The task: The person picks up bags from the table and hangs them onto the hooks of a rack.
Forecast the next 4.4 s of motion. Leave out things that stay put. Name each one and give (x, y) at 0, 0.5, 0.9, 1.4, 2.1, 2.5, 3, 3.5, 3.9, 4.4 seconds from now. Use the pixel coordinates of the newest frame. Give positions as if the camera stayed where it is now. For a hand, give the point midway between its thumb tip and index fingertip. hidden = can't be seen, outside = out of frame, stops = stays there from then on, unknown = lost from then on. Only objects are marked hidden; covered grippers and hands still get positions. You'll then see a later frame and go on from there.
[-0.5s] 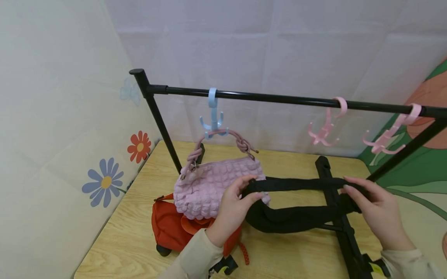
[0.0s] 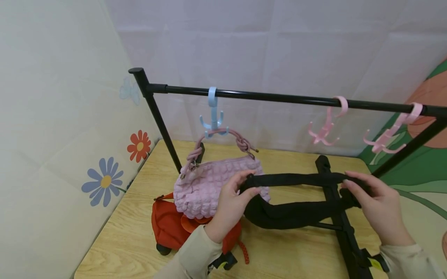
black waist bag: (291, 215) (291, 212) (292, 211) (292, 210) (293, 210) (293, 208) (294, 206) (295, 204) stops
left hand: (261, 181) (261, 179) (261, 177) (262, 174) (263, 170) (263, 167) (263, 166) (264, 164) stops
right hand: (350, 177) (352, 174) (354, 172) (356, 169) (357, 164) (357, 161) (358, 159) (360, 157) (361, 153) (361, 151)

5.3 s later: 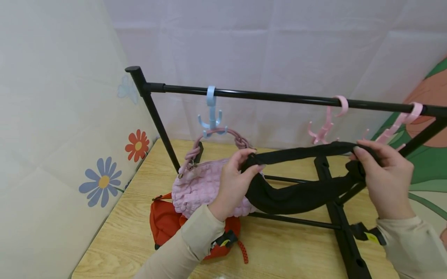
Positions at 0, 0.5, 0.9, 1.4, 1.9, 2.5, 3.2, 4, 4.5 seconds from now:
black waist bag: (294, 199) (294, 197) (293, 196) (293, 194) (292, 192) (292, 187) stops
left hand: (263, 160) (263, 158) (262, 156) (261, 154) (260, 151) (259, 147) (260, 143) (261, 138) (261, 136)
right hand: (362, 144) (362, 142) (362, 140) (362, 138) (359, 136) (357, 132) (356, 129) (353, 127) (351, 128)

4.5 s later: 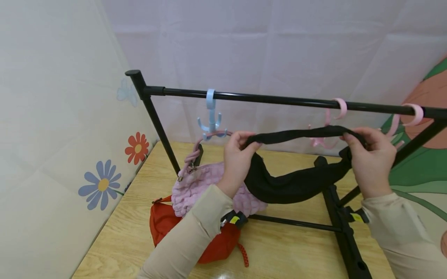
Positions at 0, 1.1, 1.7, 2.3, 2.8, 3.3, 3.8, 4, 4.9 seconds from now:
black waist bag: (292, 188) (291, 189) (291, 190) (293, 213) (293, 208) (292, 208) (292, 207) (292, 206) (290, 203)
left hand: (261, 139) (259, 140) (259, 149) (265, 163) (263, 173) (258, 178) (250, 184) (245, 186) (220, 188)
right hand: (351, 131) (345, 135) (340, 140) (335, 145) (331, 155) (334, 160) (339, 165) (340, 170) (336, 183)

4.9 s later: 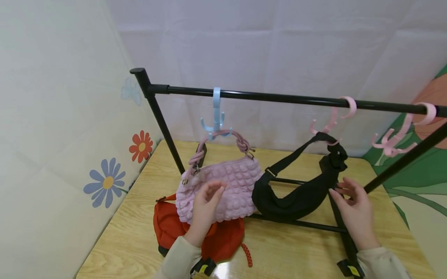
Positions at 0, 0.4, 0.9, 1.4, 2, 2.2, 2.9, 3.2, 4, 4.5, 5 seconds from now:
orange waist bag: (210, 239) (210, 239) (210, 239) (210, 239) (210, 239) (210, 239) (210, 239) (210, 239) (196, 237) (187, 234) (153, 211)
left hand: (224, 188) (214, 189) (199, 189) (188, 192) (174, 193) (171, 194) (158, 197) (167, 203) (161, 203) (151, 196) (136, 179)
right hand: (343, 184) (338, 186) (334, 186) (331, 186) (329, 187) (328, 187) (326, 188) stops

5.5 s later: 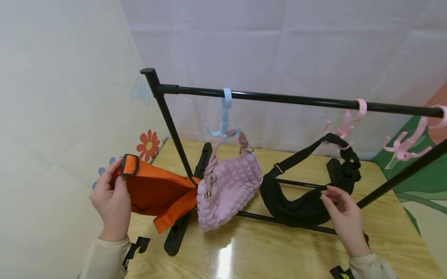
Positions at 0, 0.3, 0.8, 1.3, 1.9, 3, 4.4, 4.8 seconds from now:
orange waist bag: hidden (150, 186) (141, 187) (126, 188) (108, 187) (176, 192) (198, 196) (203, 198)

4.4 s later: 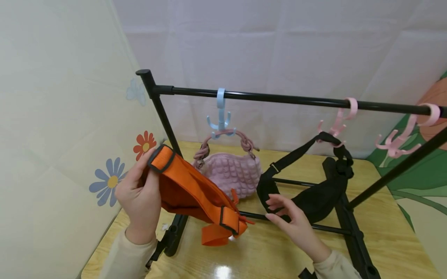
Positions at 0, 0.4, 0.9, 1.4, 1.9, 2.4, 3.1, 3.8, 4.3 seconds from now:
orange waist bag: (193, 195) (199, 197) (201, 197) (207, 196) (211, 196) (212, 198) (219, 202) (230, 209) (239, 212)
left hand: (155, 155) (161, 156) (166, 157) (173, 157) (182, 160) (183, 161) (183, 164) (190, 171) (195, 173)
right hand: (271, 207) (261, 211) (255, 216) (248, 223) (248, 222) (244, 225) (258, 221) (279, 215) (294, 209)

